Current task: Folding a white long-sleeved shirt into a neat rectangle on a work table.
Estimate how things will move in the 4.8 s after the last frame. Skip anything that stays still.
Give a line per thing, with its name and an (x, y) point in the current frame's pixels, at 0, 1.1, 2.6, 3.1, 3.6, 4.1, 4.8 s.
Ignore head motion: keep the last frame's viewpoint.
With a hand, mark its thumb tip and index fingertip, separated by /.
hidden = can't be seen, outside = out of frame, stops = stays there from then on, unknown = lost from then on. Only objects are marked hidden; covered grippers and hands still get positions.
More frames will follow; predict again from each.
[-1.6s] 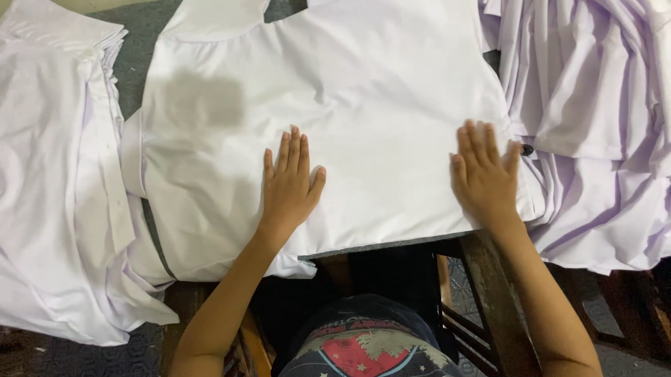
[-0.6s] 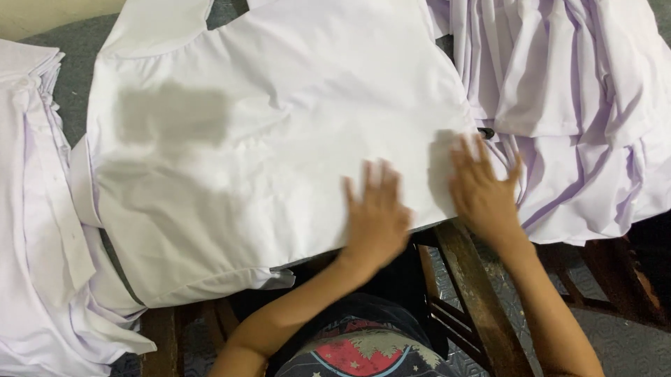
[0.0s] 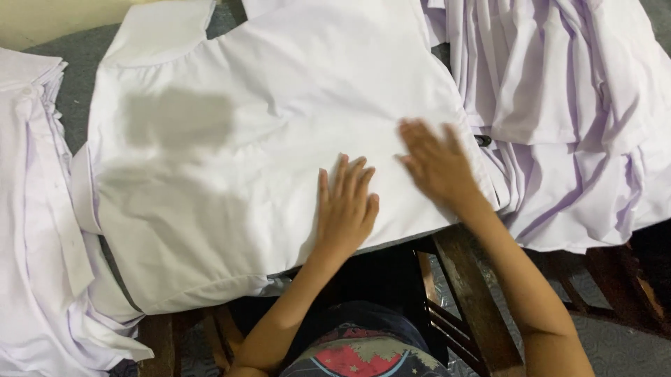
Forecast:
white shirt: (279, 147) (279, 147) (279, 147) (283, 159) (288, 121) (278, 126) (277, 120)
left hand: (376, 197)/(373, 170) (381, 212)/(378, 185) (112, 321)/(140, 281) (149, 313)/(143, 280) (102, 217)/(117, 258) (114, 208)/(116, 246) (107, 208)/(117, 248)
right hand: (399, 159)/(397, 127) (341, 177)/(331, 152) (286, 278)/(226, 277) (228, 274)/(213, 260) (242, 167)/(259, 174) (354, 212)/(344, 190) (476, 137)/(486, 137)

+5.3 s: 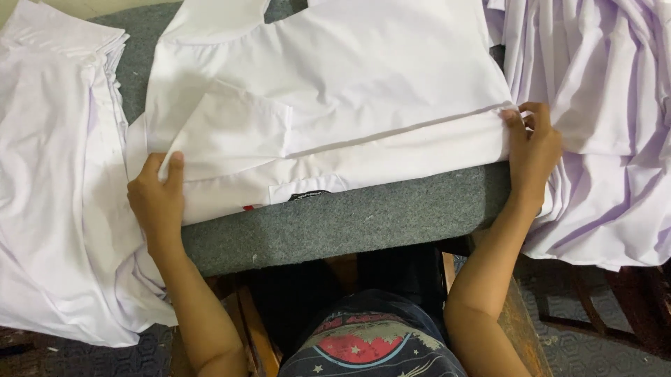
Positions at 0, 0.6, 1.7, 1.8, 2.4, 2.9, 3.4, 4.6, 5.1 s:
left hand: (177, 152)/(175, 168) (178, 155)/(175, 164) (356, 185)/(349, 154) (355, 187)/(348, 156) (354, 189)/(346, 159) (353, 189)/(346, 159) (353, 188)/(346, 158) (354, 190)/(347, 159) (351, 197)/(353, 165)
right hand: (507, 112)/(520, 112) (504, 119)/(518, 120) (361, 186)/(359, 158) (380, 179)/(378, 151) (426, 170)/(426, 147) (443, 161)/(444, 144) (453, 154)/(455, 137) (494, 135)/(510, 117) (449, 141)/(462, 120)

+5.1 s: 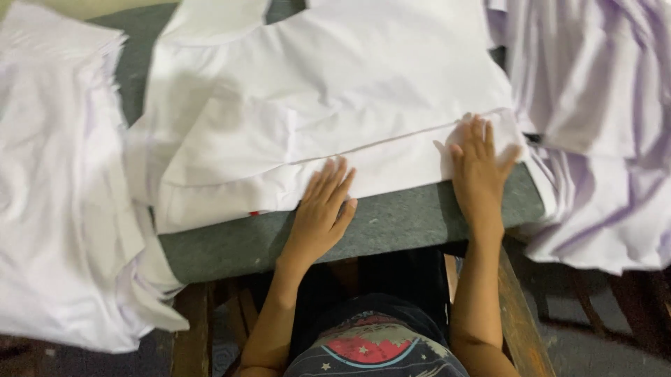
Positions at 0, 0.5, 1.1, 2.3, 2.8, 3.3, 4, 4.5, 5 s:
left hand: (356, 201)/(358, 169) (167, 229)/(159, 211) (159, 219)/(158, 227) (218, 190)/(183, 174) (219, 191)/(185, 173) (218, 193)/(181, 173) (153, 203)/(159, 186) (191, 193)/(188, 182) (194, 194)/(191, 180)
right hand: (453, 145)/(466, 124) (284, 230)/(264, 203) (266, 241)/(249, 213) (208, 196)/(187, 173) (224, 142)/(208, 123) (245, 92)/(261, 80) (248, 188)/(236, 184) (265, 201)/(240, 200) (287, 190)/(265, 193)

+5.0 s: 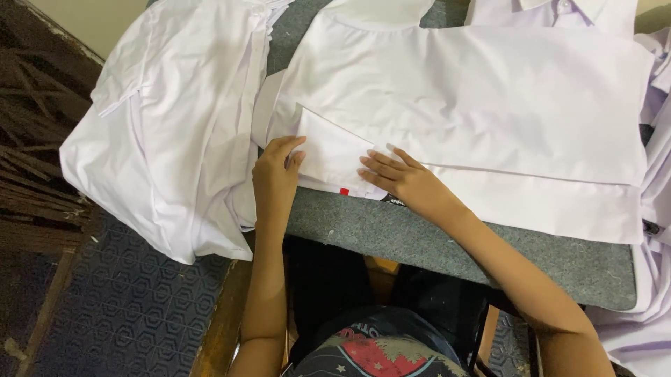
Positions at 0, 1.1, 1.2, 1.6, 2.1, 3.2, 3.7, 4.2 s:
left hand: (303, 151)/(305, 139) (309, 125)/(306, 113) (337, 133)/(328, 112) (332, 142)/(327, 115) (334, 143)/(328, 114) (336, 147)/(327, 116) (258, 167)/(257, 150) (271, 160)/(268, 171)
right hand: (383, 181)/(361, 175) (332, 185)/(327, 161) (332, 175)/(330, 152) (339, 167)/(343, 140) (416, 189)/(410, 157) (617, 166)/(645, 131) (644, 175)/(626, 167) (618, 236)/(590, 249)

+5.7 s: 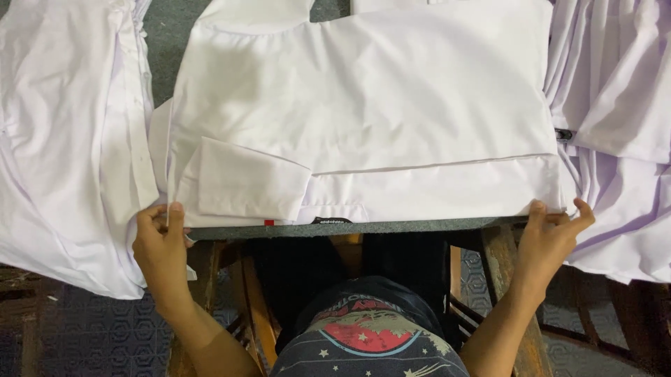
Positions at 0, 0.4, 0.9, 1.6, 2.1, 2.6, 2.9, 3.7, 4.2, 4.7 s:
white shirt: (362, 120) (359, 120) (359, 120) (359, 120) (353, 123) (352, 122) (355, 123) (360, 143) (358, 147) (362, 151)
left hand: (175, 205)/(169, 210) (233, 182)/(232, 168) (246, 161)/(232, 132) (301, 118)/(303, 87) (359, 10)/(347, 20) (357, 13)/(341, 33) (357, 42)/(344, 21) (340, 92)/(349, 90) (341, 104)/(345, 107) (318, 82)/(321, 70)
right hand: (541, 205)/(573, 201) (424, 173)/(425, 162) (386, 179)/(384, 145) (537, 61)/(542, 37) outside outside (503, 22)/outside (540, 78)/(529, 83) (535, 108)/(526, 106) (524, 117)/(512, 109)

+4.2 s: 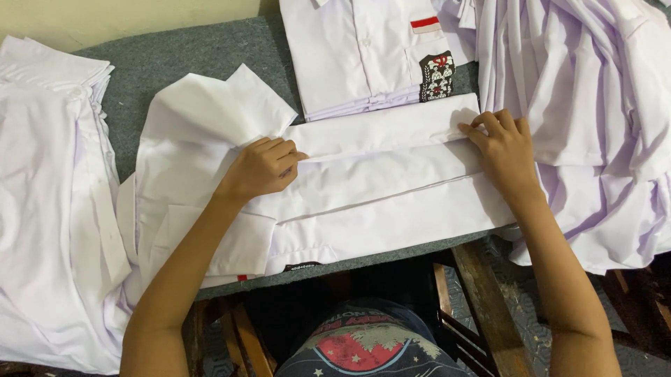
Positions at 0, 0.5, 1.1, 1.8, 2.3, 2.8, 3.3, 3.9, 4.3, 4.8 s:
left hand: (295, 158)/(299, 160) (271, 140)/(272, 130) (160, 137)/(160, 128) (139, 147)/(133, 154) (145, 150)/(146, 144) (208, 155)/(188, 134) (214, 159)/(168, 140) stops
right hand: (475, 134)/(467, 133) (467, 143)/(454, 137) (351, 166)/(342, 158) (277, 194)/(247, 199) (243, 135)/(250, 128) (218, 161)/(205, 144) (256, 170)/(248, 141) (356, 157)/(361, 128) (423, 137)/(439, 114) (419, 135)/(440, 114)

